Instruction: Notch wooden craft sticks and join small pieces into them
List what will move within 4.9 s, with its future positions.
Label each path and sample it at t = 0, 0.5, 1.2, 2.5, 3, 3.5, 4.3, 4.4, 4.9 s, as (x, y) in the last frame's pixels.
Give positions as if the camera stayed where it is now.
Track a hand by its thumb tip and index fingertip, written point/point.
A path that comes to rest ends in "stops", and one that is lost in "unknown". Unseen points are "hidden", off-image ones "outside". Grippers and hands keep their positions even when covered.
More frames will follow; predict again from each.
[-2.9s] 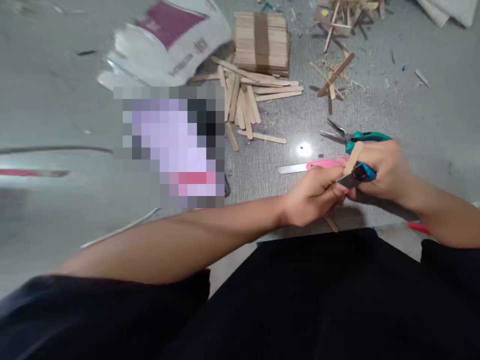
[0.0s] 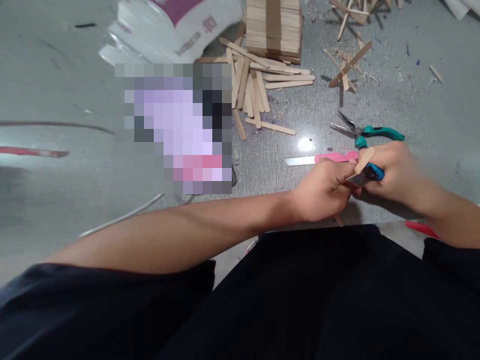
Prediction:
wooden craft stick: (359, 168) (348, 150) (346, 151) (349, 149) (349, 151) (350, 151) (352, 160) (352, 160) (354, 163)
blue and black utility knife: (373, 172) (383, 161) (372, 158) (375, 158) (376, 159) (374, 159) (375, 163) stops
left hand: (342, 189)/(352, 199) (367, 157)/(351, 178) (357, 162)/(351, 174) (366, 163)/(352, 174) (368, 163)/(351, 176) (369, 163)/(352, 177) (370, 173)/(358, 196) (370, 174)/(362, 197) (375, 181)/(367, 211)
right hand: (356, 182)/(363, 181) (362, 156)/(375, 163) (362, 158)/(368, 159) (355, 153)/(368, 158) (356, 152)/(367, 157) (355, 153)/(366, 159) (359, 158)/(372, 164) (359, 157)/(371, 163) (362, 167)/(370, 167)

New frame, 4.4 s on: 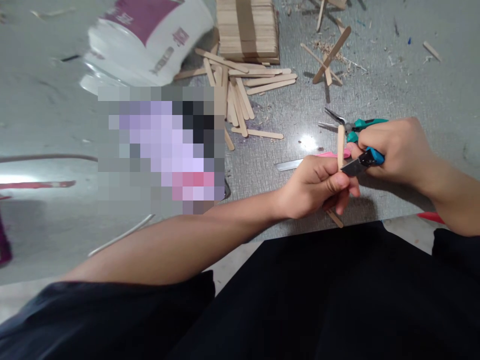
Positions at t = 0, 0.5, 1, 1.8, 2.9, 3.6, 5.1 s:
wooden craft stick: (341, 160) (343, 163) (345, 170) (349, 166) (342, 151) (356, 153) (359, 139)
blue and black utility knife: (371, 157) (371, 161) (372, 164) hidden (361, 157) (391, 151) (402, 178)
left hand: (358, 174)/(356, 197) (364, 182)/(363, 211) (363, 195)/(351, 213) (357, 194)/(354, 208) (373, 176)/(361, 187) (376, 180)/(362, 191) (219, 142)/(143, 133)
right hand: (353, 153)/(367, 158) (358, 163)/(366, 162) (359, 164)/(369, 165) unknown

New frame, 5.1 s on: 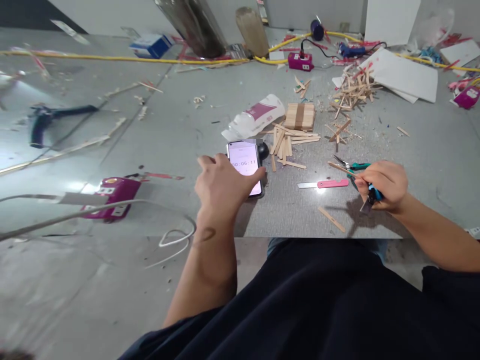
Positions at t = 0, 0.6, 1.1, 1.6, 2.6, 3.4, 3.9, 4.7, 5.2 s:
wooden craft stick: (347, 169) (346, 168) (345, 171) (339, 175) (339, 174) (323, 183) (335, 187) (347, 171) (334, 182)
blue and black utility knife: (373, 194) (371, 192) (369, 191) (366, 184) (361, 177) (353, 198) (351, 201) (363, 191) (354, 201)
left hand: (266, 168)/(230, 160) (263, 165)/(234, 157) (265, 163)/(232, 154) (333, 173)/(337, 172) (333, 185)/(327, 192) (337, 186)/(330, 188) (336, 191)/(332, 190) (336, 188)/(331, 182) (337, 189)/(329, 191)
right hand: (358, 181)/(359, 185) (356, 179)/(359, 186) (356, 178)/(358, 185) (350, 182)/(356, 187) (346, 193)/(355, 172) (335, 191)/(336, 190) (334, 194)/(338, 198) (344, 181)/(348, 187) (335, 194)/(339, 199)

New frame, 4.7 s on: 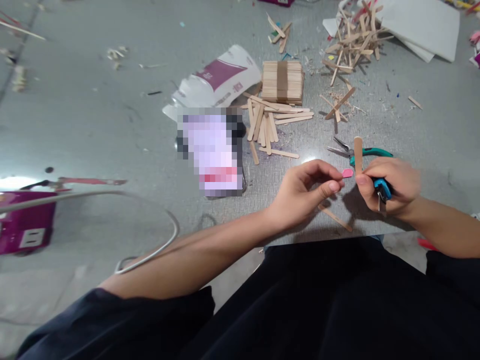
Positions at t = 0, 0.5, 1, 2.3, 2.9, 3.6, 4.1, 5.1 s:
wooden craft stick: (359, 163) (342, 178) (335, 172) (341, 169) (342, 168) (342, 167) (341, 170) (340, 164)
blue and black utility knife: (382, 190) (368, 202) (366, 193) (353, 184) (354, 184) (357, 182) (354, 184) (356, 180)
left hand: (347, 189)/(337, 177) (352, 192)/(337, 190) (345, 182)/(331, 184) (350, 201)/(333, 179) (348, 201)/(335, 178) (346, 199)/(336, 177) (346, 198)/(332, 184) (350, 193)/(329, 176)
right hand: (356, 177)/(361, 184) (343, 193)/(348, 199) (345, 217)/(353, 190) (342, 197)/(341, 178) (346, 196)/(342, 180) (348, 193)/(343, 180) (346, 192)/(349, 194) (342, 191)/(345, 177)

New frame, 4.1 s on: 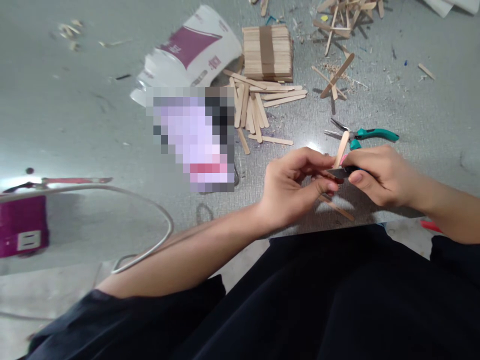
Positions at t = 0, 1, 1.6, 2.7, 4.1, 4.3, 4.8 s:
wooden craft stick: (340, 156) (338, 148) (330, 144) (336, 148) (331, 145) (336, 147) (335, 145)
blue and black utility knife: (355, 171) (357, 166) (359, 160) (362, 160) (361, 164) (365, 170) (364, 165)
left hand: (346, 187)/(330, 172) (351, 183)/(326, 164) (347, 180)/(317, 162) (346, 183)/(324, 166) (347, 180)/(318, 168) stops
right hand: (346, 181)/(350, 182) (342, 180)/(345, 164) (351, 176)/(350, 168) (363, 159)/(355, 173) (356, 159)/(364, 183) (359, 153)/(361, 188) (364, 160)/(364, 181)

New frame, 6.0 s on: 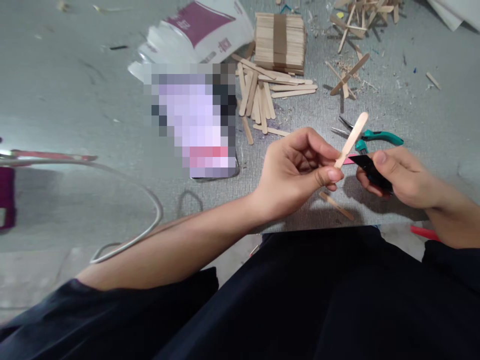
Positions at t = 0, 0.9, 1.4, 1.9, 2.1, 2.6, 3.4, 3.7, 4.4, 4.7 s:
wooden craft stick: (350, 143) (349, 144) (347, 144) (348, 145) (349, 145) (349, 147) (342, 171) (341, 171) (341, 156) (343, 156)
blue and black utility knife: (373, 172) (365, 163) (364, 162) (367, 163) (367, 163) (367, 165) (357, 180) (358, 180) (367, 162) (363, 166)
left hand: (359, 178)/(328, 163) (360, 183)/(353, 159) (359, 182)/(354, 159) (357, 184)/(353, 160) (357, 184)/(351, 165) (360, 191)/(343, 174) (354, 211)/(336, 212) (353, 208)/(338, 211) (365, 191)/(344, 192) (365, 189)/(343, 190)
right hand: (372, 155)/(371, 193) (360, 170)/(355, 162) (358, 170)/(357, 162) (361, 171)/(358, 162) (363, 171)/(359, 162) (361, 172)/(358, 168) (355, 195)/(359, 191) (354, 193)/(354, 187) (366, 170)/(357, 166) (360, 172)/(355, 171)

